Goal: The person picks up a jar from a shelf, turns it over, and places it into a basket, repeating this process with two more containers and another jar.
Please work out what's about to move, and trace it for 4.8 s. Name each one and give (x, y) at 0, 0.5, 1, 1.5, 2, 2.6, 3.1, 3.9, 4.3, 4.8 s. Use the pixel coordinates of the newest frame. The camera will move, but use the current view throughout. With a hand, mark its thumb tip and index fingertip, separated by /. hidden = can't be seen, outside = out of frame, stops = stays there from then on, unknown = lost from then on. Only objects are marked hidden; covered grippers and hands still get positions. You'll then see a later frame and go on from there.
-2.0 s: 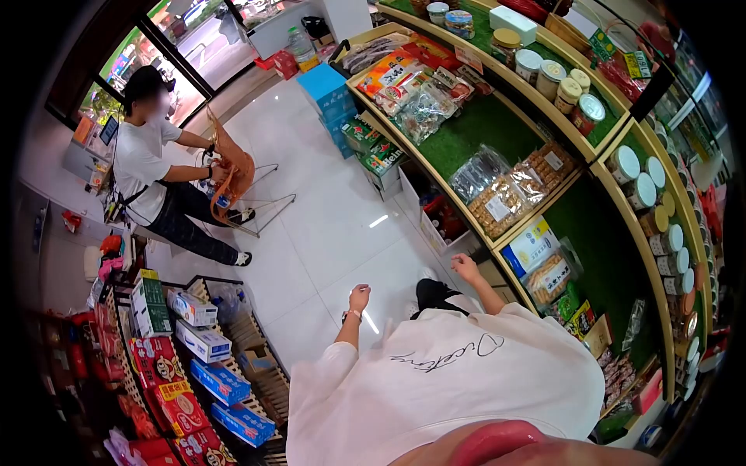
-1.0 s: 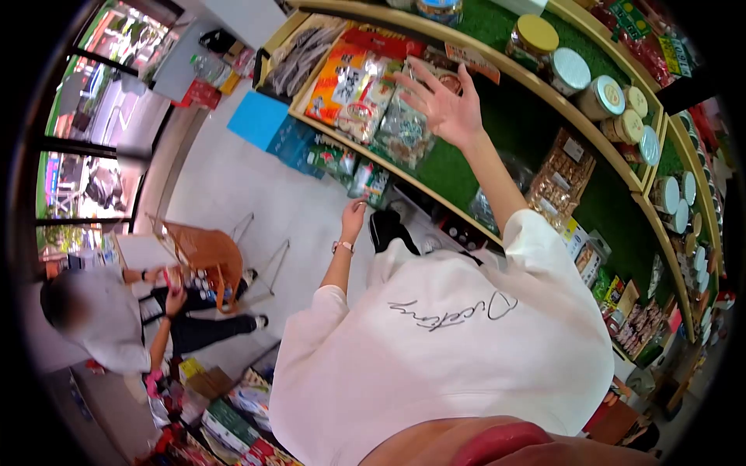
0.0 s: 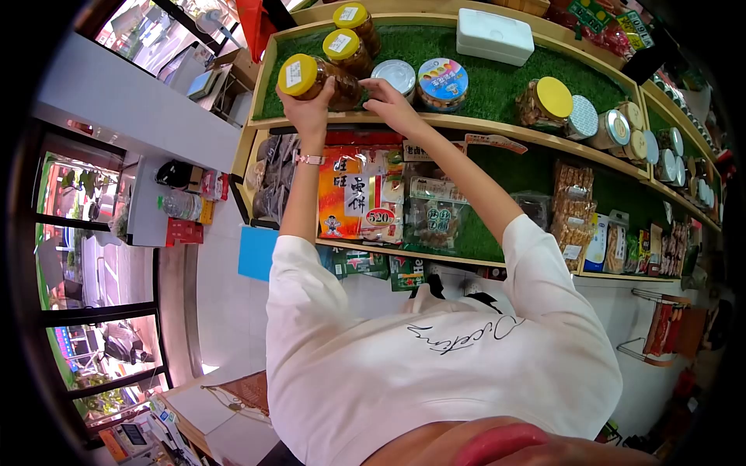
yellow-lidded jar with white label: (316, 82) (384, 123) (586, 350) (588, 432) (591, 433) (650, 410) (676, 389) (691, 374) (702, 358) (704, 342)
left hand: (333, 79)/(293, 73) (408, 142)/(364, 100) (587, 385)/(624, 344) (585, 450)/(614, 434) (636, 442)/(645, 428) unknown
right hand: (364, 102)/(360, 82) (401, 185)/(424, 109) (562, 346)/(586, 324) (582, 413)/(597, 410) (595, 420)/(606, 424) (656, 394)/(661, 398) (673, 377)/(675, 380) (691, 367)/(692, 370) (699, 351)/(703, 360) (700, 339)/(701, 344)

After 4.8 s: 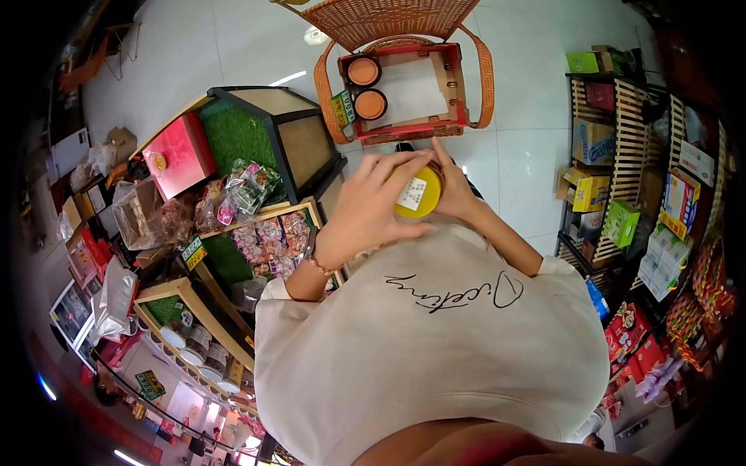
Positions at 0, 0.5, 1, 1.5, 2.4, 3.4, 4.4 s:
yellow-lidded jar with white label: (417, 191) (407, 119) (392, 116) (397, 77) (390, 61) hidden hidden
left hand: (424, 223)/(427, 162) (411, 126)/(399, 101) (402, 118)/(381, 110) (403, 80)/(391, 63) (415, 161)/(406, 159) (498, 298)/(499, 292) (463, 360)/(463, 357)
right hand: (409, 205)/(431, 137) (416, 127)/(411, 91) (398, 104)/(399, 107) (408, 70)/(406, 76) (429, 87)/(424, 91) (409, 325)/(409, 320) (412, 383)/(414, 381)

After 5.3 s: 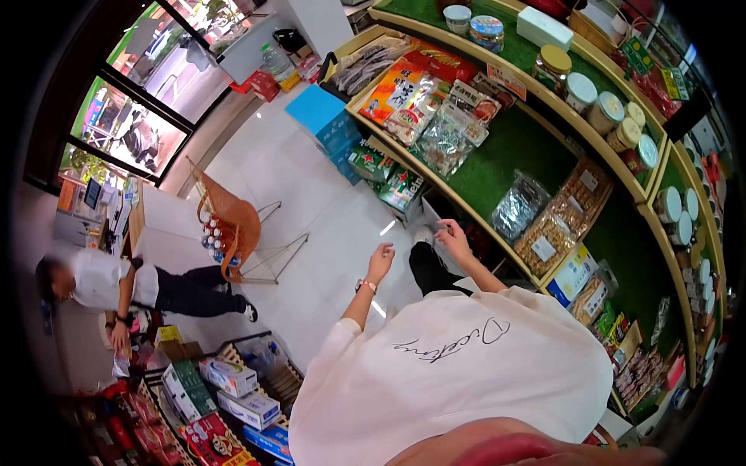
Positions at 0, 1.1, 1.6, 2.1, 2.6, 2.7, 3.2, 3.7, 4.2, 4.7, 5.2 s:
yellow-lidded jar with white label: hidden outside outside (368, 65) (341, 219) (339, 258) (366, 386) (449, 437) outside outside outside
left hand: (393, 251)/(391, 246) outside outside (336, 65)/(377, 44) (298, 209)/(359, 207) (298, 245)/(362, 253) (325, 372)/(390, 403) (417, 435)/(475, 451) outside outside outside
right hand: (441, 231)/(438, 223) (420, 16)/(429, 8) (394, 16)/(419, 1) (345, 76)/(398, 83) (331, 198)/(372, 254) (335, 228)/(370, 296) (366, 352)/(385, 412) (445, 413)/(451, 451) (540, 454)/outside outside outside

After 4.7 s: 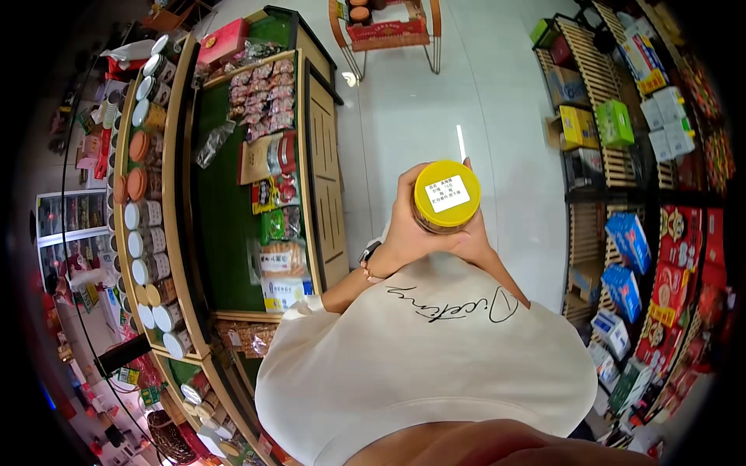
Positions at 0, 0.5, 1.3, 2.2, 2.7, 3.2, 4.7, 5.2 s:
yellow-lidded jar with white label: (445, 197) (447, 44) outside outside outside outside hidden hidden
left hand: (466, 242)/(430, 164) (473, 59)/(428, 20) outside outside outside outside (458, 96)/(458, 104) (435, 149)/(433, 168)
right hand: (428, 234)/(465, 160) (440, 71)/(457, 35) outside outside outside outside (367, 38)/(370, 43) (365, 127)/(366, 129)

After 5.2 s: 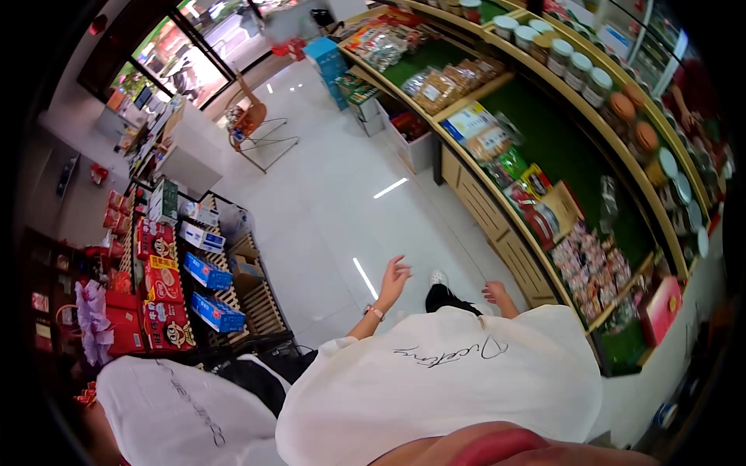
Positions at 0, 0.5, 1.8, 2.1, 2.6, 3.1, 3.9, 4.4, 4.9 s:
yellow-lidded jar with white label: hidden hidden hidden outside outside outside outside (366, 7) (339, 38)
left hand: (409, 272)/(403, 256) (308, 198)/(363, 113) (259, 20)/(275, 24) (272, 2)/(291, 5) outside outside outside outside (321, 25)/(343, 22)
right hand: (485, 282)/(484, 283) (448, 212)/(450, 212) (399, 114)/(401, 118) (383, 66)/(387, 67) (367, 18)/(369, 18) outside outside (353, 8)/(373, 6) (335, 33)/(345, 44)

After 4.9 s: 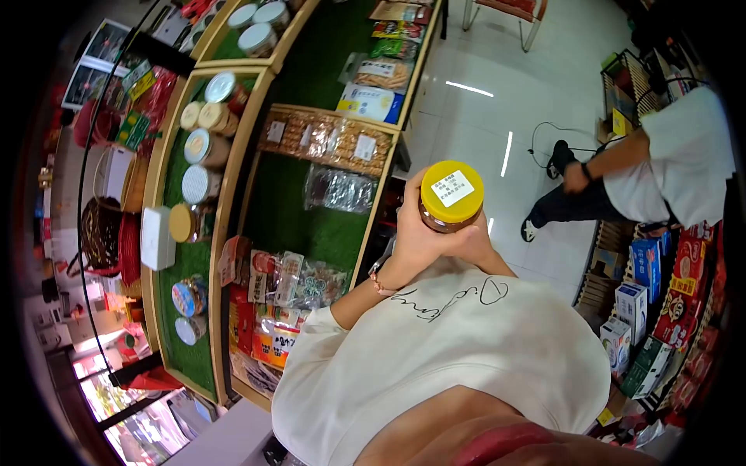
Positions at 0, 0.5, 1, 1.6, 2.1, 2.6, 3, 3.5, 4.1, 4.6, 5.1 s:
yellow-lidded jar with white label: (450, 198) (548, 137) (564, 71) (551, 2) outside outside outside outside outside outside outside
left hand: (474, 229)/(436, 171) (581, 152)/(554, 102) (583, 75)/(565, 48) (567, 2)/outside outside outside outside outside outside outside outside
right hand: (429, 241)/(454, 176) (533, 174)/(549, 125) (558, 87)/(572, 66) (549, 8)/outside outside outside outside outside outside outside outside

